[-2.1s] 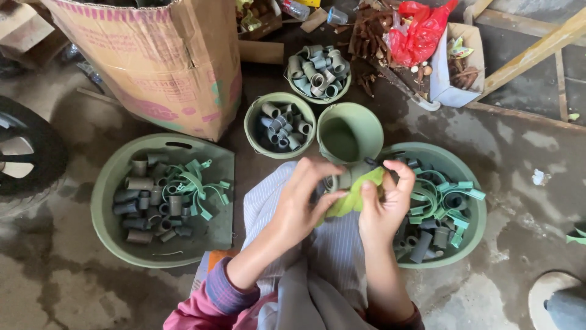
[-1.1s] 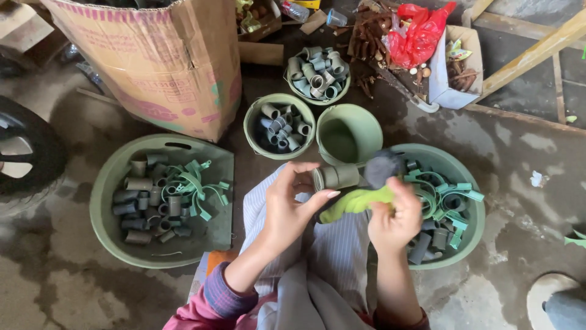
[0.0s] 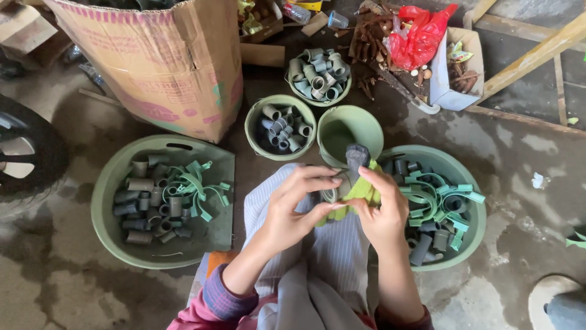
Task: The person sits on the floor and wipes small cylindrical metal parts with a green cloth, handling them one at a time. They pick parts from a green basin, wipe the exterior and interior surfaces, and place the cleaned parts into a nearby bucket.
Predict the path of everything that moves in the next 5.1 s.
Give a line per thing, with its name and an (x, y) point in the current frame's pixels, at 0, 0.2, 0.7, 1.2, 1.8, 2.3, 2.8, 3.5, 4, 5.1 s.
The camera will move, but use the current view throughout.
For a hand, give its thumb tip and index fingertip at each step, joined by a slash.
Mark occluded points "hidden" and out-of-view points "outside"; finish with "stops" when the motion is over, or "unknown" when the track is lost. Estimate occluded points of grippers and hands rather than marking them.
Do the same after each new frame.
green and dark grey cloth: (360, 182) (348, 185) (325, 200) (327, 192) (317, 193) (335, 194) (321, 187) (316, 200) (329, 198) (314, 189)
grey cylindrical pipe fitting: (337, 186) (331, 181) (322, 175) (322, 181) (316, 185) (319, 188) (321, 180) (312, 175) (317, 188) (312, 191)
left hand: (341, 205)/(337, 182) (340, 200)/(325, 159) (317, 180)/(312, 157) (310, 169)/(328, 162) (306, 160)/(317, 163) (300, 165)/(332, 149) (312, 156)/(320, 129) (281, 153)/(329, 147) (297, 162)/(340, 158) (296, 158)/(329, 150)
right hand: (343, 193)/(361, 166) (342, 188)/(338, 186) (341, 189)/(329, 187) (327, 213)/(333, 185) (325, 204)/(315, 190) (344, 204)/(344, 183) (329, 196)/(320, 183) (318, 207)/(309, 196) (337, 194)/(334, 182) (316, 196)/(304, 192)

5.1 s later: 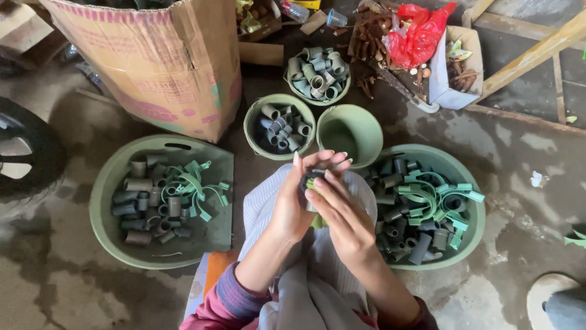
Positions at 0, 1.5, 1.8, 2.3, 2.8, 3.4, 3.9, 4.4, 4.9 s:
green and dark grey cloth: (315, 191) (324, 199) (324, 209) (315, 201) (323, 194) (325, 211) (324, 175) (310, 174) (306, 180)
grey cylindrical pipe fitting: (313, 192) (310, 199) (292, 177) (305, 189) (308, 176) (320, 177) (280, 129) (265, 117) (258, 122)
left hand: (297, 158)/(331, 151) (300, 175)/(339, 160) (256, 176)/(304, 139) (267, 198)/(310, 128) (295, 153)/(315, 157) (309, 181)/(311, 153) (277, 141)/(262, 133) (263, 120)/(256, 123) (259, 129)/(254, 131)
right hand: (317, 198)/(305, 193) (332, 201)/(323, 192) (335, 202)/(329, 193) (325, 197)/(309, 187) (334, 180)/(325, 168) (330, 182)/(330, 164) (348, 141)/(346, 121) (294, 133)/(286, 126) (271, 142)/(268, 136)

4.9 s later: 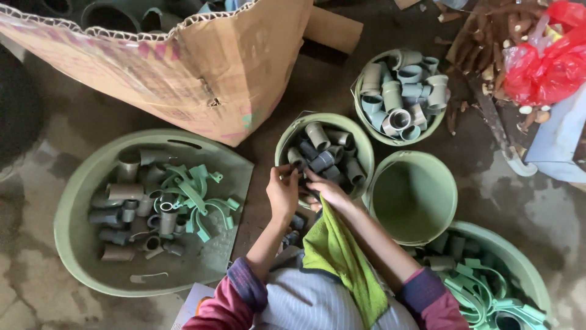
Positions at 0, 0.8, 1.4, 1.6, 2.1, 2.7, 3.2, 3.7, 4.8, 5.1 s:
green and dark grey cloth: (337, 252) (227, 234) (156, 213) (157, 214) (206, 254) outside outside outside outside outside
grey cylindrical pipe fitting: (125, 192) (125, 192) (121, 200) (125, 204) (172, 226) outside outside outside outside outside
left hand: (295, 171)/(288, 170) (195, 239)/(198, 237) (117, 204)/(104, 199) (121, 204)/(114, 204) (150, 246)/(132, 222) outside outside outside outside outside
right hand: (305, 184)/(303, 168) (173, 225)/(182, 209) (131, 199)/(131, 185) (134, 199)/(131, 188) (185, 229)/(235, 244) outside outside outside outside outside

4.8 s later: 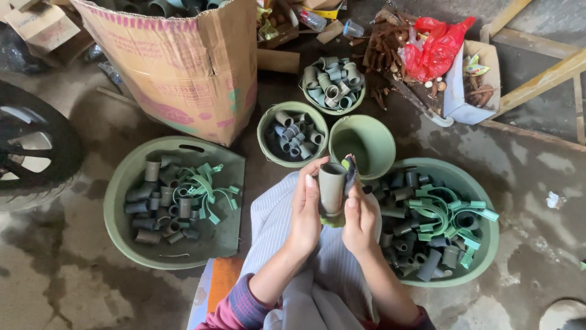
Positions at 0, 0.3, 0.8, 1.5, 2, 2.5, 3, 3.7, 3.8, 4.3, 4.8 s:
green and dark grey cloth: (346, 188) (354, 197) (337, 204) (341, 188) (338, 202) (339, 199) (328, 204) (342, 184) (340, 185) (334, 195) (329, 195)
grey cylindrical pipe fitting: (331, 188) (334, 193) (324, 192) (321, 201) (329, 182) (336, 173) (325, 178) (312, 178) (310, 184) (319, 188) (316, 189)
left hand: (305, 177)/(324, 157) (306, 178)/(335, 172) (304, 172)/(322, 177) (299, 172)/(322, 182) (306, 159)/(332, 155) (314, 169)/(322, 150) (313, 170)/(315, 152) (292, 152)/(301, 141) (298, 155)/(315, 153) (308, 155)/(331, 140) (300, 158)/(327, 140)
right hand: (354, 194)/(348, 166) (366, 182)/(375, 175) (327, 203)/(338, 193) (318, 222)/(332, 212) (335, 199)/(332, 195) (326, 193)/(344, 190) (318, 197)/(339, 202) (299, 225)/(293, 189) (311, 216)/(298, 186) (325, 209)/(311, 184) (339, 195)/(327, 171)

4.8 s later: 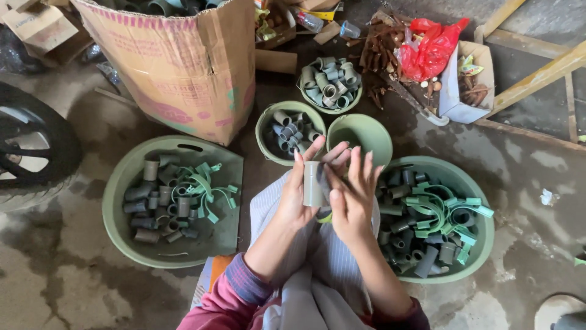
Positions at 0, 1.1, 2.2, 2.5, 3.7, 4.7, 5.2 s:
green and dark grey cloth: (327, 191) (336, 181) (332, 199) (333, 188) (344, 189) (335, 187) (329, 188)
grey cylindrical pipe fitting: (314, 184) (305, 167) (308, 168) (318, 181) (324, 202) (317, 193) (315, 193)
left hand: (299, 154)/(325, 137) (298, 164)/(300, 153) (284, 169)/(310, 142) (292, 168)/(329, 158) (306, 172)/(331, 191) (295, 165)/(321, 180) (297, 166)/(322, 184)
right hand: (337, 190)/(325, 167) (321, 190)/(313, 180) (328, 192)/(329, 186) (332, 196)/(332, 181) (355, 200)/(342, 201) (346, 188)/(335, 183) (336, 189)/(319, 187)

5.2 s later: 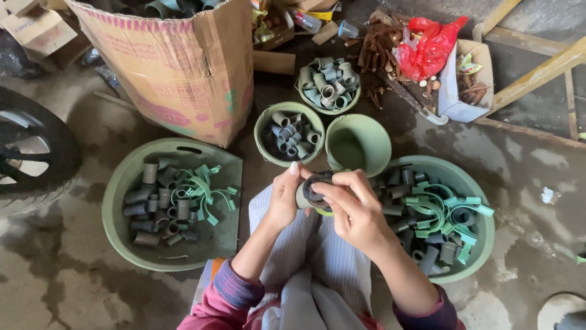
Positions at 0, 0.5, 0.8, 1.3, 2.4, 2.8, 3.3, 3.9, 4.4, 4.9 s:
green and dark grey cloth: (323, 188) (337, 184) (335, 182) (337, 190) (334, 191) (339, 194) (333, 195) (356, 186) (326, 187) (327, 186)
grey cylindrical pipe fitting: (310, 193) (315, 190) (316, 200) (310, 204) (314, 195) (316, 192) (315, 196) (303, 163) (302, 167) (310, 167)
left hand: (293, 166)/(317, 184) (287, 175)/(311, 175) (294, 179)/(320, 185) (297, 173)/(322, 195) (294, 168)/(320, 185) (290, 171)/(316, 182) (305, 167)/(325, 191) (293, 156)/(297, 134) (288, 165)/(300, 149) (289, 167)/(304, 144)
right hand: (330, 189)/(313, 187) (342, 200)/(336, 190) (338, 204)/(330, 189) (352, 198)/(328, 198) (353, 196)/(334, 194) (340, 218)/(326, 209) (351, 183)/(322, 182) (382, 191)/(383, 169) (316, 211)/(303, 191) (307, 199)/(305, 186)

